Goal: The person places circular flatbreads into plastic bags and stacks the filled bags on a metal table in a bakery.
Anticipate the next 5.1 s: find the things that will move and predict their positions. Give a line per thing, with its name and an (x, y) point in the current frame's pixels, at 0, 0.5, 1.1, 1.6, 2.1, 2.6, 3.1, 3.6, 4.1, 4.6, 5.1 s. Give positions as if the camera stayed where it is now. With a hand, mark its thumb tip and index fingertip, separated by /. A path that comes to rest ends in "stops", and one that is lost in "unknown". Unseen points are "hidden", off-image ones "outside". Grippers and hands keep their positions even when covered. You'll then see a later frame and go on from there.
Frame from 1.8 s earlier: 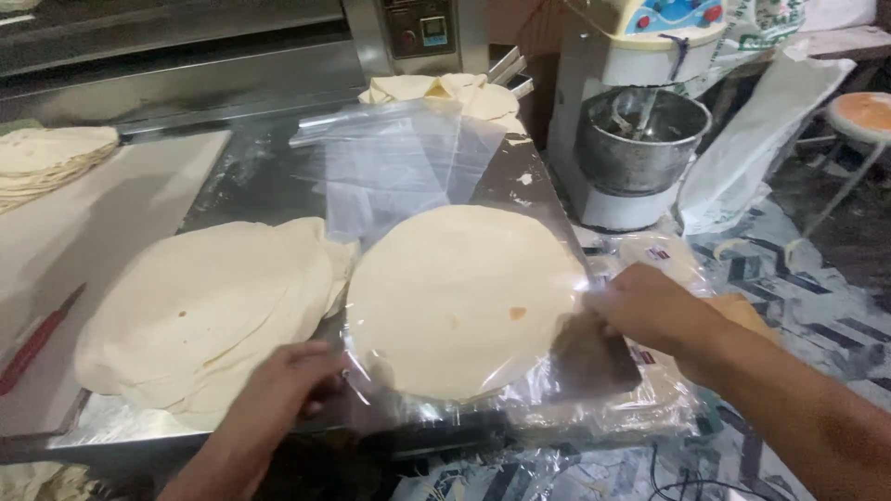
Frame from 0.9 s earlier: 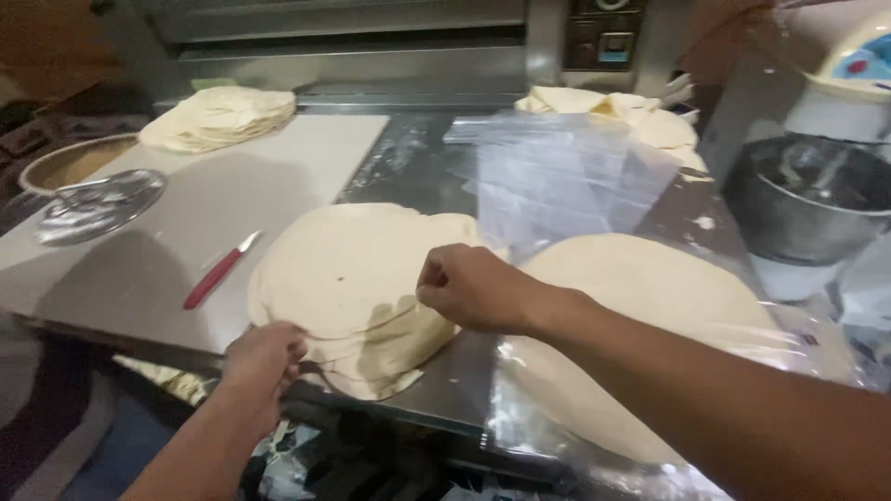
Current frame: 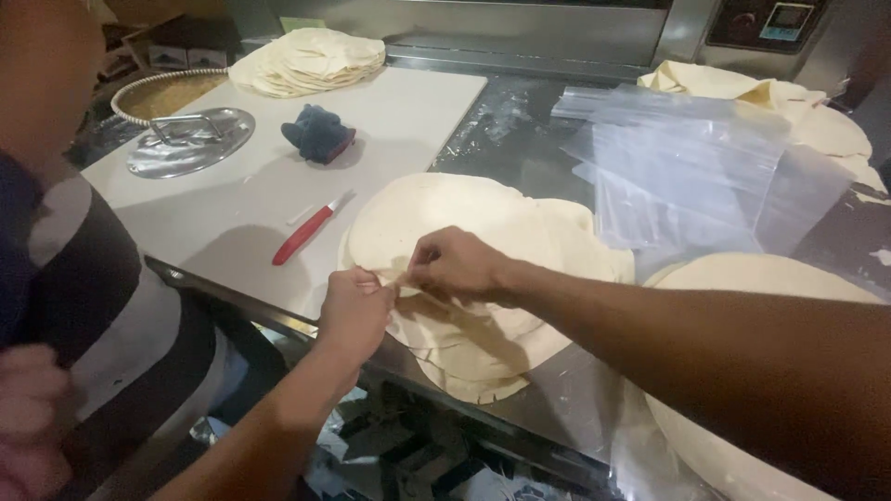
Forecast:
round flatbread with brown spots: (445, 244) (469, 239) outside outside outside (879, 415) outside outside stops
clear plastic bag: hidden hidden hidden hidden hidden hidden hidden hidden (690, 191) (695, 189) (705, 157)
left hand: (397, 287)/(388, 289) (429, 262)/(387, 227) (492, 267)/(444, 224) (802, 239)/(832, 330) (879, 164)/(830, 137) (715, 341)/(656, 304) (728, 314)/(673, 290) (824, 370)/(774, 300) (626, 202)/(625, 163) (646, 202)/(635, 200) (604, 143)/(602, 133)
right hand: (410, 278)/(418, 279) (511, 206)/(496, 221) outside/(861, 67) outside outside outside outside outside outside outside outside

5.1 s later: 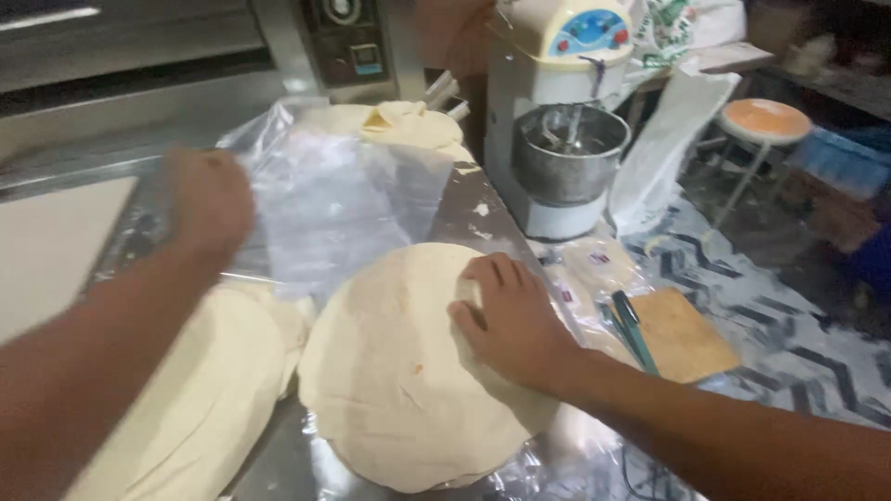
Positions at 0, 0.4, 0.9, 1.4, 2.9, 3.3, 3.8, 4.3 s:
clear plastic bag: (313, 188) (402, 165) (469, 202) (483, 225) (424, 210) (419, 310) (452, 380) (457, 394)
left hand: (219, 209)/(213, 200) (431, 253)/(417, 257) (486, 254)/(473, 270) (465, 273)/(465, 274) (363, 228)/(386, 246) (326, 258)/(324, 274) (320, 377)/(317, 378) (321, 433)/(318, 438)
right hand: (457, 308)/(470, 271) (486, 197)/(450, 256) (482, 252)/(491, 277) (496, 240)/(498, 262) (477, 85)/(491, 105) (528, 211)/(517, 246) (554, 330)/(560, 346) (567, 366)/(575, 375)

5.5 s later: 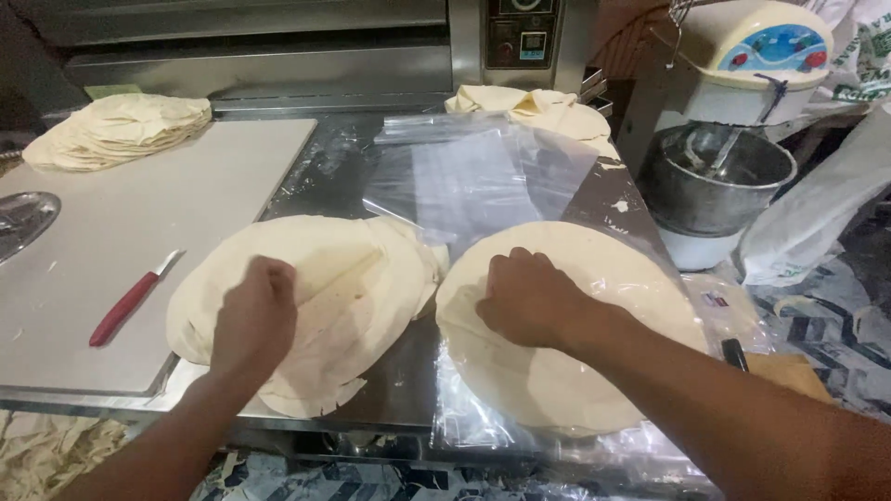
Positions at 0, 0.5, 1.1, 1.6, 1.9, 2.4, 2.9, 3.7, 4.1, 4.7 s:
round pale flatbread: (306, 285) (307, 282) (371, 237) (587, 298) (581, 294) (569, 315) (550, 315) stops
clear plastic bag: hidden hidden hidden hidden hidden (459, 187) (459, 187) (426, 188) (344, 192) (322, 309)
left hand: (288, 274)/(282, 279) (305, 275)/(307, 277) (278, 230)/(277, 247) (498, 284)/(490, 299) (473, 295)/(460, 295) (462, 283)/(441, 284) (388, 215)/(373, 231) (352, 175)/(353, 181) (279, 208)/(287, 209) (279, 292)/(300, 316)
right hand: (483, 305)/(500, 292) (333, 224)/(327, 238) (432, 184)/(430, 203) (680, 305)/(657, 323) (697, 326)/(678, 351) (675, 309)/(700, 321) (618, 343)/(652, 315) (613, 348)/(654, 339) (595, 344)/(631, 315) (306, 305)/(318, 309)

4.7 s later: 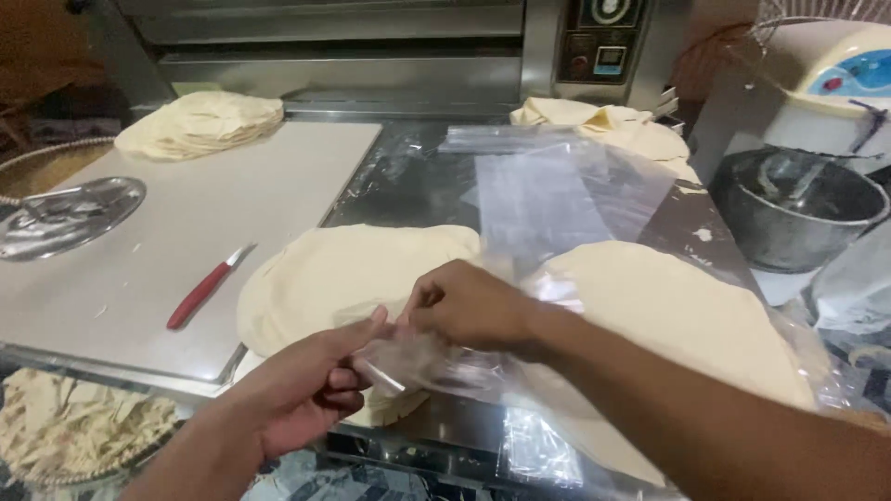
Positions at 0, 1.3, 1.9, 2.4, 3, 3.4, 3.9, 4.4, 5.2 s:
clear plastic bag: (445, 341) (861, 221) (346, 191) (400, 274) (400, 306) (396, 284) (652, 325) (701, 387) (670, 367)
clear plastic bag: hidden (430, 156) (410, 148) (410, 148) (410, 148) (410, 148) (410, 148) (410, 148) hidden
left hand: (379, 309)/(394, 335) (454, 175)/(461, 190) (290, 254)/(331, 263) (338, 284)/(357, 295) (327, 309)/(347, 314) (340, 252)/(359, 259) (550, 240)/(557, 199) (581, 338)/(550, 314) outside
right hand: (405, 326)/(413, 330) outside/(883, 231) (435, 190)/(410, 215) (483, 209)/(473, 270) (469, 238)/(482, 258) (474, 230)/(469, 242) (771, 290)/(758, 296) (842, 344)/(834, 373) outside

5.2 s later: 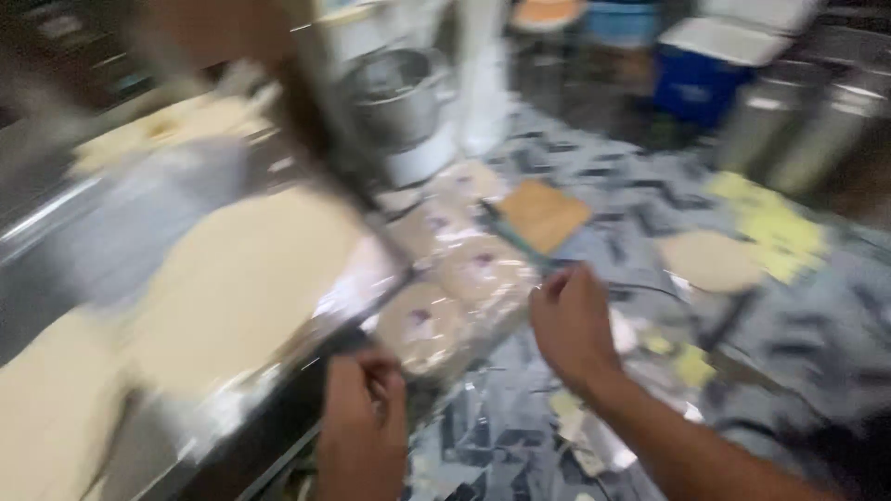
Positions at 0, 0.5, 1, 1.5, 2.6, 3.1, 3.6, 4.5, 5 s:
left hand: (390, 373)/(380, 361) (504, 427)/(496, 422) (527, 391)/(525, 391) (580, 418)/(565, 422) (531, 410)/(515, 416) (650, 454)/(640, 467) (630, 457)/(622, 465) (617, 412)/(614, 422) (510, 349)/(519, 358)
right hand: (541, 287)/(556, 292) outside unknown

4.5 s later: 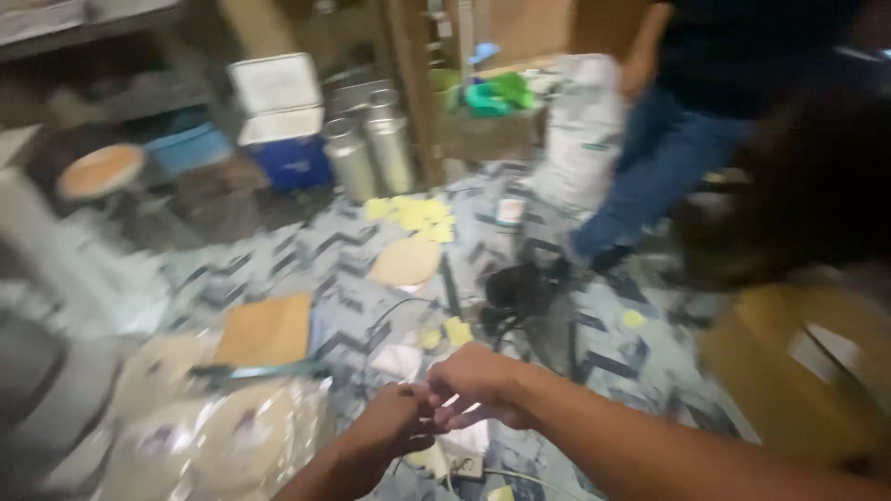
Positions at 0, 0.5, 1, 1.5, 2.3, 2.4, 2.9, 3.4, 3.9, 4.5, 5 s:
left hand: (433, 399)/(438, 406) (322, 461)/(338, 456) outside outside unknown
right hand: (430, 382)/(429, 397) (313, 449)/(319, 466) outside outside unknown

